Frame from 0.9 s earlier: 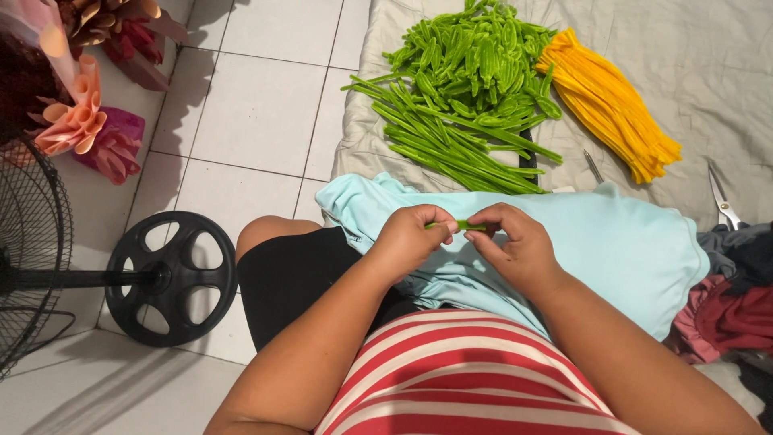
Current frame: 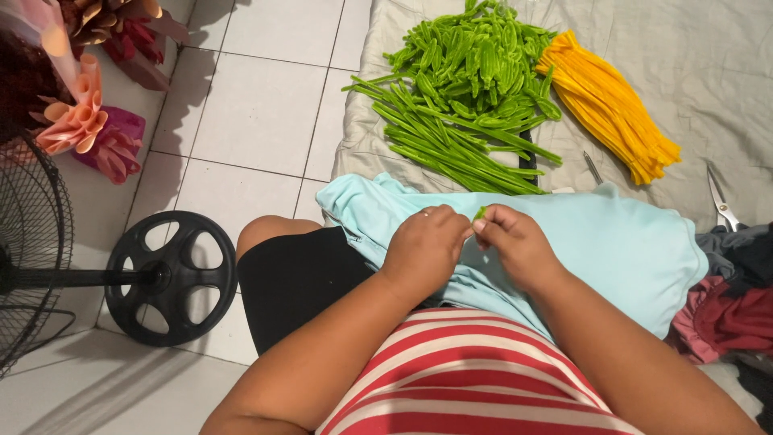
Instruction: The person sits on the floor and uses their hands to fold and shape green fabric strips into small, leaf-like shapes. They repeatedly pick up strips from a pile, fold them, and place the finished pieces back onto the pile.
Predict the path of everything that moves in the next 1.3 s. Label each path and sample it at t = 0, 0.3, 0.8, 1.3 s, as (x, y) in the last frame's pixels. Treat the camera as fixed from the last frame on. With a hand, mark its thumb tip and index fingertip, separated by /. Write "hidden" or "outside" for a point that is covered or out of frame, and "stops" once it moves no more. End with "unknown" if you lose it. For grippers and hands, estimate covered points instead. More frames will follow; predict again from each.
green pipe cleaner strip: (477, 220) (468, 218) (467, 239) (463, 232)
right hand: (478, 222)/(478, 234) (475, 222)/(483, 207) (470, 227)/(472, 232) (465, 240)/(468, 227)

